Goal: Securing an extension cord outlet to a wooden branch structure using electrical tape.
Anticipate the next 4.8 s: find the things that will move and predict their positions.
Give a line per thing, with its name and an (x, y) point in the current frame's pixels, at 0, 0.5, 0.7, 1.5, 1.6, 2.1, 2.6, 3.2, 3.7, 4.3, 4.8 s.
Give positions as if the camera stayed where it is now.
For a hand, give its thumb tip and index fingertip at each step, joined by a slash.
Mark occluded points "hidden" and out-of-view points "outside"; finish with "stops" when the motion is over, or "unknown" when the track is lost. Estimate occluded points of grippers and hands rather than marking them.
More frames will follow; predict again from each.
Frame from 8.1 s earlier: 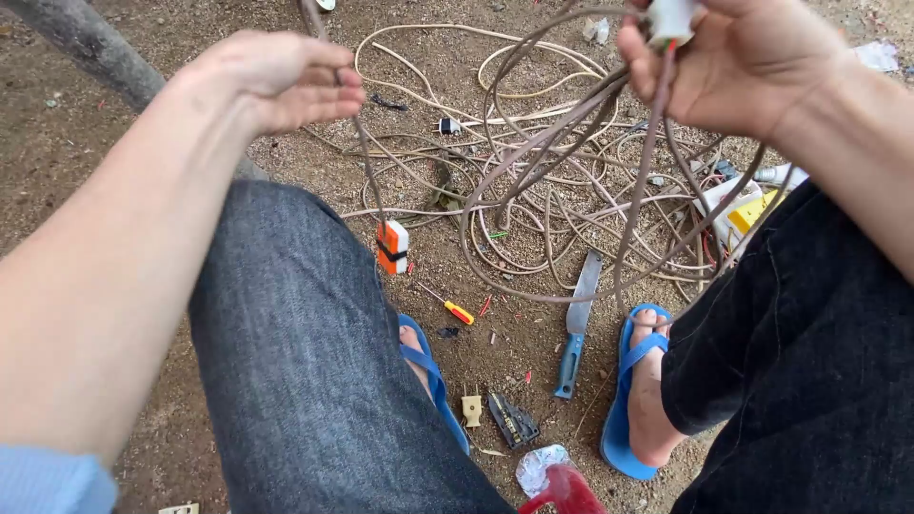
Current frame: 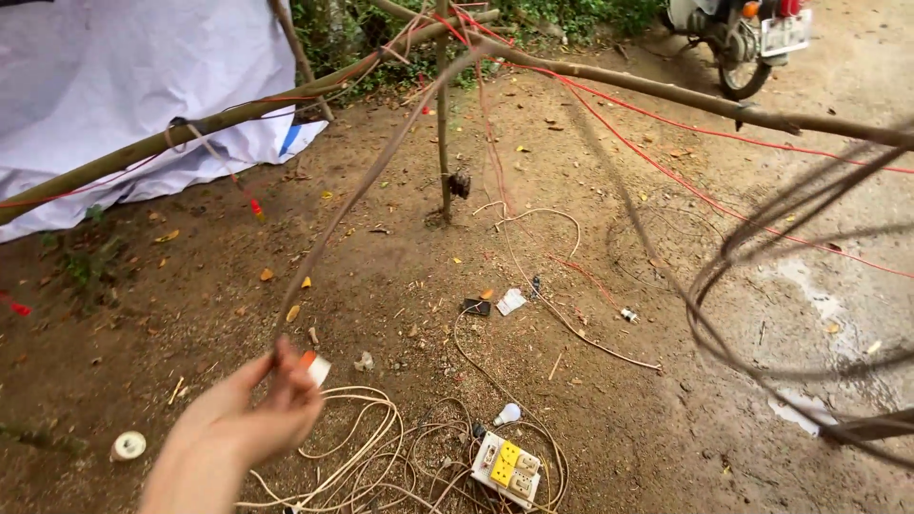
extension cord with orange and white outlet box: (310, 370) outside outside outside outside outside outside (327, 185) (480, 153) (700, 1) outside
left hand: (269, 357)/(286, 344) outside outside outside outside outside (50, 307)/(52, 279) (362, 197)/(383, 193) (500, 158)/(517, 161) (707, 21)/(714, 32) outside

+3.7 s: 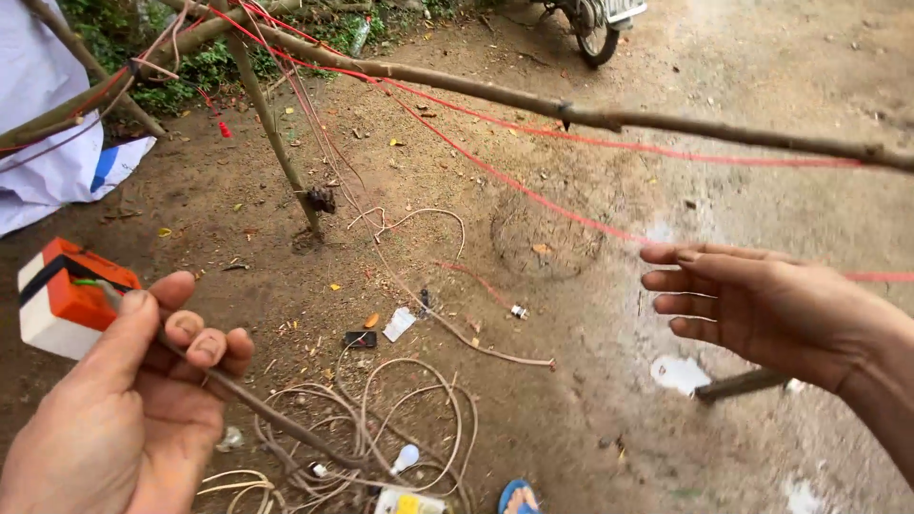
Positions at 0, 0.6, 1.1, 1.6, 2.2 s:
extension cord with orange and white outlet box: (74, 300) (421, 4) outside outside outside
left hand: (138, 290)/(178, 284) (441, 34)/(461, 46) (692, 10)/(713, 32) outside/(892, 19) outside
right hand: (682, 261)/(642, 262) (736, 146)/(699, 154) (783, 52)/(732, 67) outside/(869, 85) outside

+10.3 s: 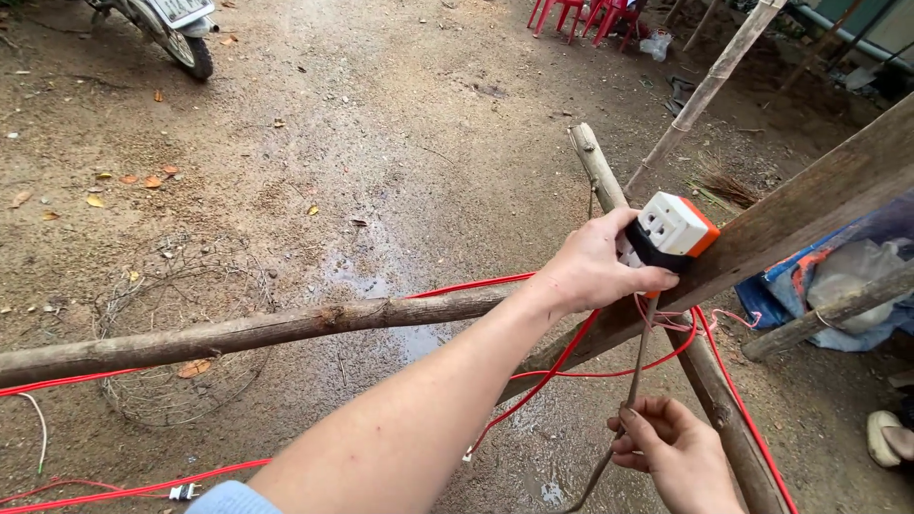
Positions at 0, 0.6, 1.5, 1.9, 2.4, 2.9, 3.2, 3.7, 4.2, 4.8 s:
extension cord with orange and white outlet box: (665, 240) (667, 248) (671, 254) stops
left hand: (674, 283)/(662, 230) (672, 299)/(657, 228) (675, 304)/(661, 236) (674, 305)/(657, 236) (677, 307)/(657, 240) (683, 305)/(652, 222) (686, 305)/(641, 206) (678, 311)/(641, 204) (637, 329)/(601, 319) (687, 297)/(631, 222)
right hand: (630, 413)/(632, 411) (630, 425)/(634, 396) (740, 301)/(781, 247) (760, 327)/(757, 317) (729, 295)/(740, 214) (719, 283)/(681, 224) (708, 288)/(679, 227) (703, 287)/(680, 236) (702, 280)/(675, 239) (708, 284)/(686, 237)

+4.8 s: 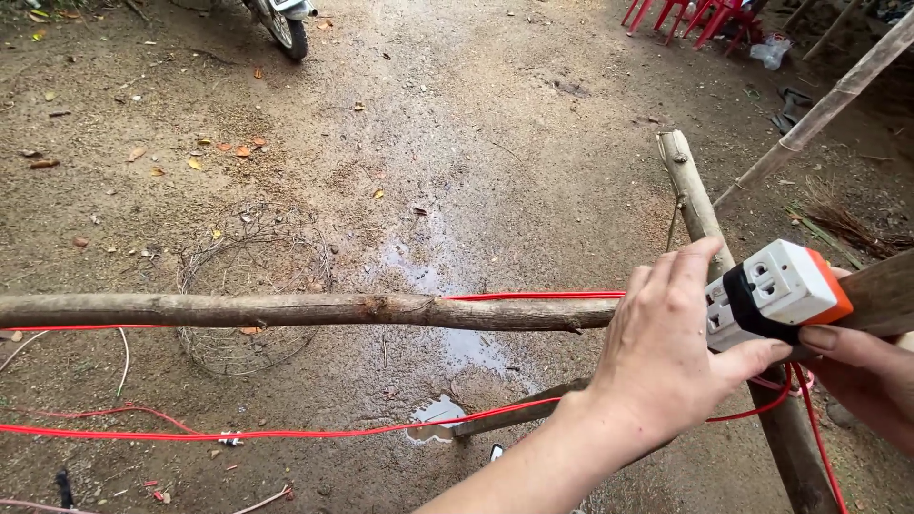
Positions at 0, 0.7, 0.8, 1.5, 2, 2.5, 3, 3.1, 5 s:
extension cord with orange and white outlet box: (771, 297) (783, 291) (783, 291) (782, 296) (788, 299) (791, 296) (796, 295) (796, 297) (819, 301)
left hand: (782, 349)/(720, 247) (775, 335)/(767, 254) (775, 336)/(767, 254) (775, 344)/(766, 255) (789, 348)/(773, 272) (823, 345)/(794, 275) (828, 341)/(795, 278) (826, 343)/(801, 277) (840, 359)/(806, 267)
right hand: (808, 333)/(786, 273) (816, 342)/(803, 259) (820, 348)/(830, 265) (830, 285)/(874, 295) (824, 282)/(865, 295) (831, 284)/(871, 301) (833, 289)/(873, 294) (833, 289)/(873, 299) outside

